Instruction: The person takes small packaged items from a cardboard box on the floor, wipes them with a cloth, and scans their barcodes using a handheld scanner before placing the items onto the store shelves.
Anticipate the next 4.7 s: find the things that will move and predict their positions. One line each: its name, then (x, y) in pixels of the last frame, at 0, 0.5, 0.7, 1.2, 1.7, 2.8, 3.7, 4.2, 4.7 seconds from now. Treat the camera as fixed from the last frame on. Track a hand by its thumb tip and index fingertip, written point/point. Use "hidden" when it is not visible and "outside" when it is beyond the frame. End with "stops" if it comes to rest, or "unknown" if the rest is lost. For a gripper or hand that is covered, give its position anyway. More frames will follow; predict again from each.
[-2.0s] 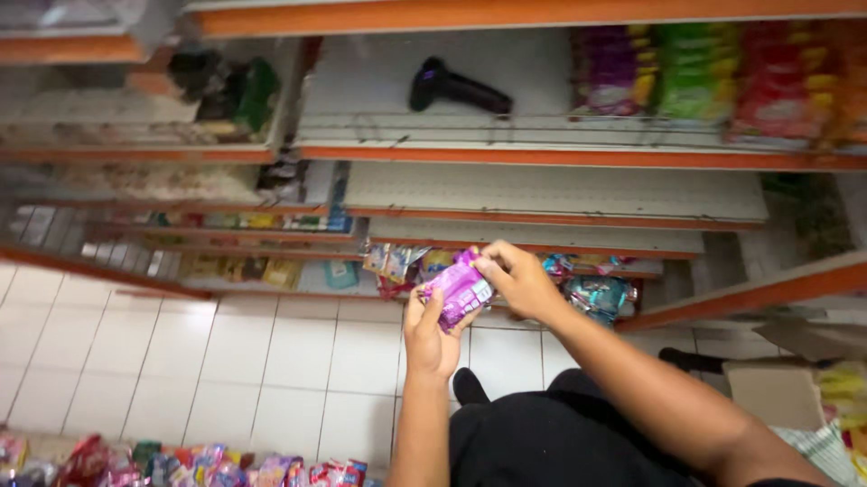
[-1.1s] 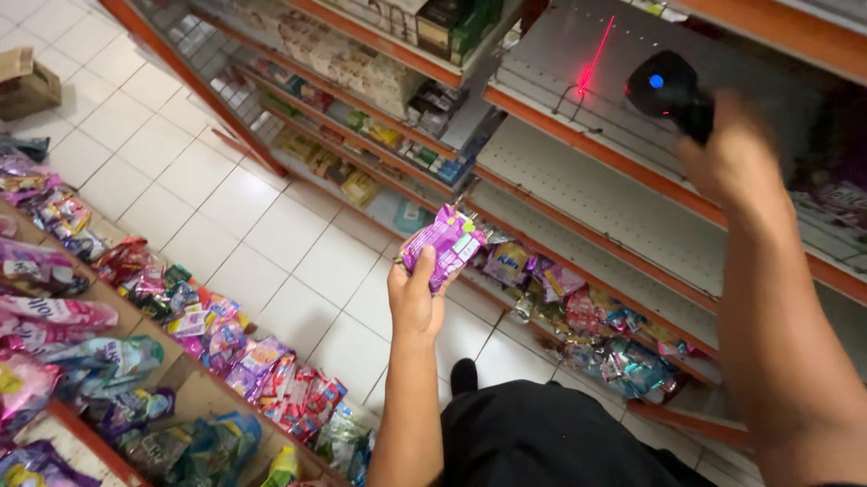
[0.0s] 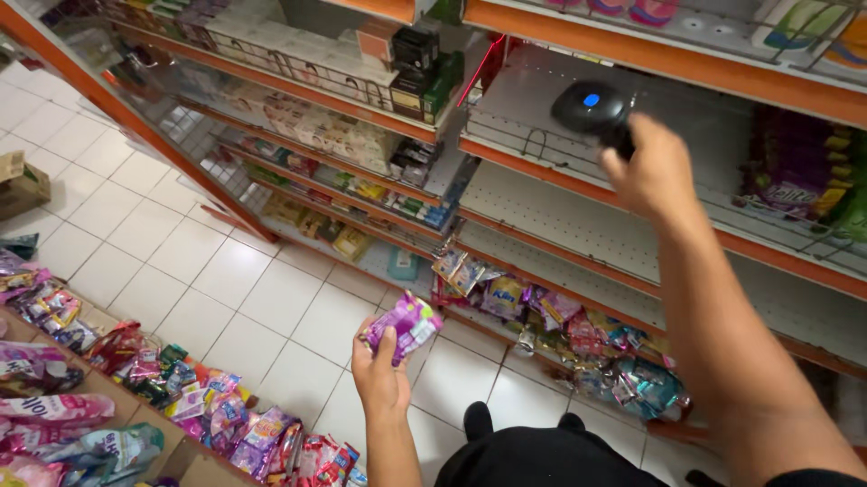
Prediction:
purple soap packet: (404, 329) (418, 375) (431, 380) (491, 362) (665, 283) (773, 177) (810, 203) stops
left hand: (385, 329)/(375, 315) (388, 343)/(416, 342) (405, 341)/(437, 343) (490, 311)/(524, 330) (626, 252)/(664, 266) (770, 158)/(751, 146) (705, 327)/(695, 325) (666, 464)/(655, 464) outside
right hand: (601, 155)/(616, 138) (602, 142)/(615, 122) (605, 148)/(616, 124) (538, 352)/(529, 311) (721, 293)/(731, 292) (851, 177)/(865, 164) (715, 485)/(710, 483) outside outside

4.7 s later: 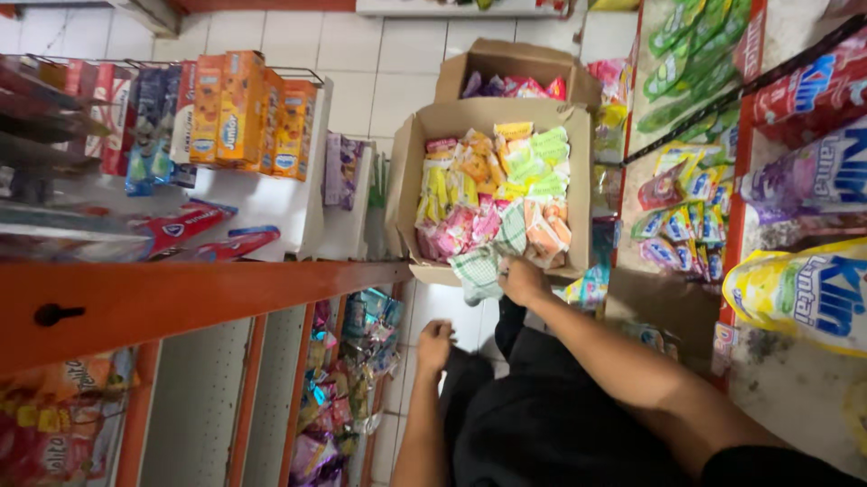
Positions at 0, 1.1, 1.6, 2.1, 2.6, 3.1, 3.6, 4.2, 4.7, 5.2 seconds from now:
green and white checked cloth: (488, 260) (491, 275) (478, 300) (420, 373) (396, 436) (440, 409) (448, 322) (451, 306) (443, 288) (400, 279)
pink soap packet: hidden hidden hidden hidden hidden hidden hidden (497, 220) (479, 237) (432, 281)
left hand: (448, 322)/(452, 322) (449, 313)/(451, 316) (419, 351)/(418, 356) (386, 449)/(377, 443) (395, 476)/(396, 467) (434, 412)/(435, 411) (424, 352)/(434, 359) (437, 336)/(449, 340) (435, 310)/(448, 314) (421, 286)/(430, 285)
right hand: (499, 277)/(504, 269) (476, 351)/(477, 349) (466, 341)/(467, 340) (396, 449)/(389, 435) (385, 484)/(387, 469) (429, 377)/(446, 367) (453, 277)/(463, 277) (490, 231)/(486, 226) (478, 247)/(481, 236) (443, 289)/(438, 279)

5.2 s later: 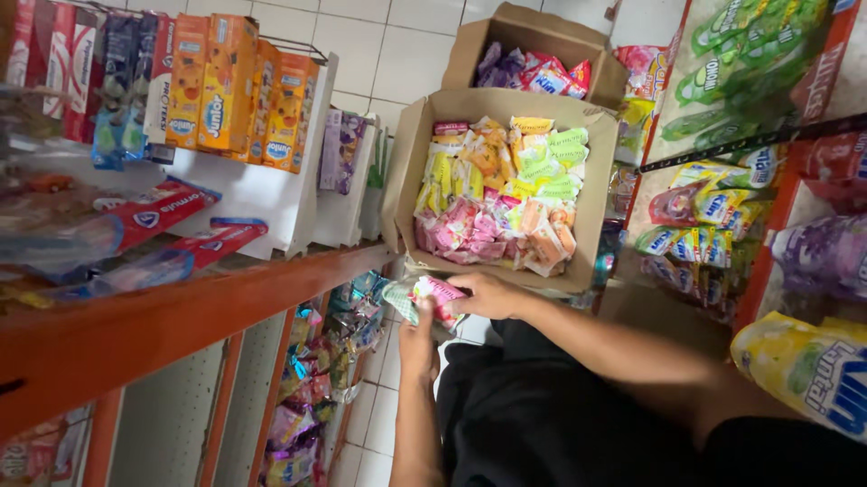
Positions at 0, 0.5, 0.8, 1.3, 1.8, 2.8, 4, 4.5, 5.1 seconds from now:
green and white checked cloth: (404, 298) (412, 322) (404, 375) outside outside outside outside outside outside
pink soap packet: (438, 298) (418, 350) (381, 430) outside outside outside outside outside outside
left hand: (425, 302)/(435, 299) (414, 351)/(410, 337) (364, 430)/(361, 410) outside outside outside outside outside outside
right hand: (450, 310)/(445, 296) (415, 280)/(409, 277) (405, 339)/(398, 345) outside outside outside outside outside outside

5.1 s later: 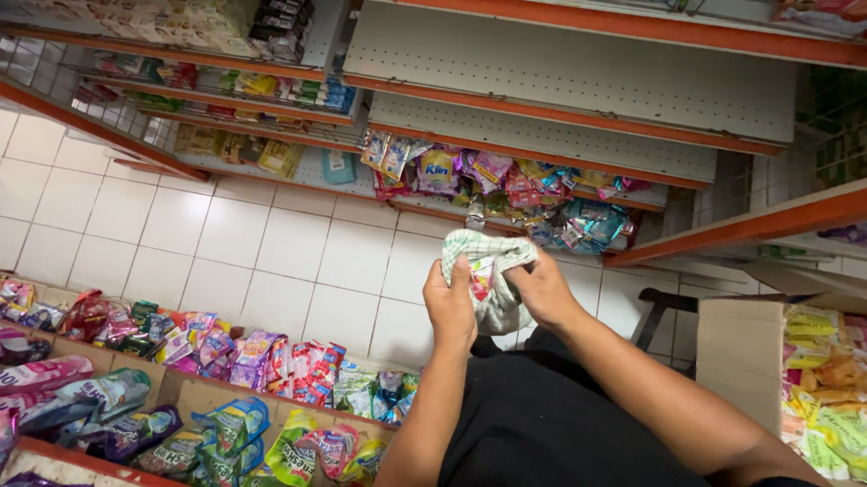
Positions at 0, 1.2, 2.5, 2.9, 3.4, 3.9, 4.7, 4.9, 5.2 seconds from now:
green and white checked cloth: (490, 275) (482, 277) (472, 269) (473, 268) (492, 272) (481, 261) (494, 270) (485, 267) (484, 271)
pink soap packet: (480, 279) (478, 291) (476, 277) (477, 258) (489, 252) (488, 233) (499, 266) stops
left hand: (462, 257)/(468, 259) (473, 262)/(469, 256) (456, 256)/(454, 258) (448, 250)/(444, 244) (461, 257)/(462, 247) (460, 263)/(457, 241) (478, 255)/(482, 246) (472, 257)/(477, 246) (465, 262)/(471, 253)
right hand: (502, 266)/(496, 250) (490, 272)/(481, 257) (496, 265)/(489, 273) (499, 254)/(485, 250) (523, 239)/(510, 233) (516, 245)/(508, 228) (520, 253)/(508, 251) (519, 247)/(506, 252) (517, 242)/(506, 254)

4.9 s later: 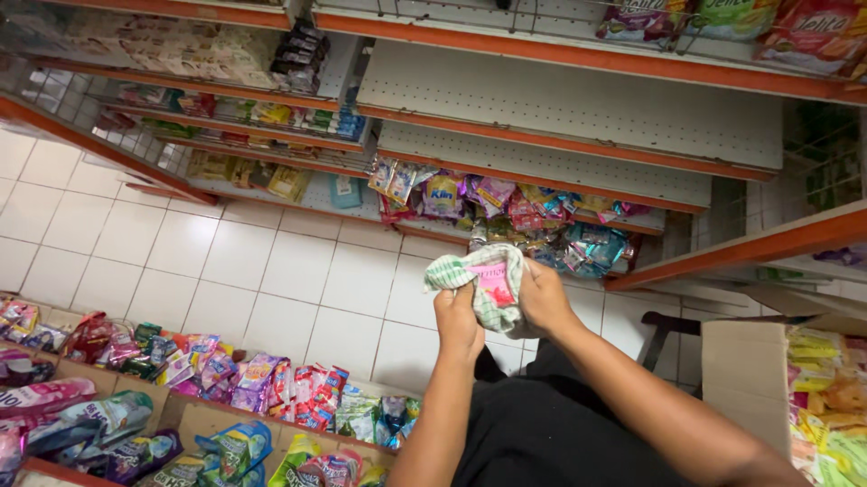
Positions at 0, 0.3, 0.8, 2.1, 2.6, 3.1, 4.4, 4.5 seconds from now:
green and white checked cloth: (482, 285) (481, 289) (472, 286) (508, 261) (478, 227) (454, 127) (481, 80) (479, 86)
pink soap packet: (494, 284) (492, 288) (491, 293) (554, 275) (511, 201) outside hidden hidden
left hand: (470, 276)/(475, 265) (463, 280)/(469, 272) (455, 281)/(462, 275) (521, 254)/(515, 256) (473, 184)/(473, 194) (466, 93)/(474, 101) (482, 55)/(489, 63) (480, 59)/(488, 67)
right hand: (515, 267)/(502, 272) (513, 262)/(502, 273) (513, 263)/(500, 275) (565, 275)/(558, 270) (520, 209)/(513, 202) outside outside outside

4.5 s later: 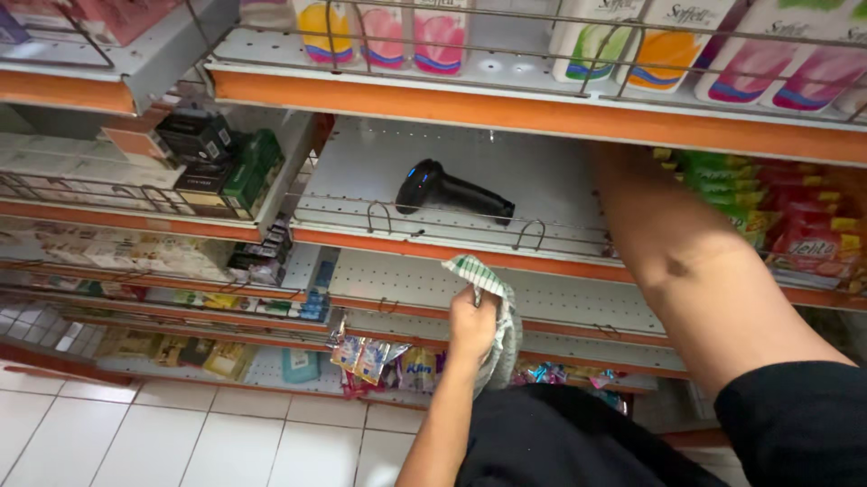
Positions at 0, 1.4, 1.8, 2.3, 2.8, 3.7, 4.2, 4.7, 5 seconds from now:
green and white checked cloth: (493, 311) outside outside outside outside (728, 452) (643, 476) outside outside
pink soap packet: hidden hidden hidden outside outside (709, 447) (613, 472) (642, 450) (647, 430)
left hand: (492, 285)/(500, 291) (647, 472)/(650, 469) outside outside outside (688, 447)/(681, 433) (602, 463)/(588, 454) (640, 440)/(635, 435) (620, 422)/(613, 418)
right hand: (546, 99)/(559, 88) outside outside outside outside (766, 423)/(730, 409) (641, 431)/(638, 395) (685, 425)/(663, 430) (710, 400)/(685, 416)

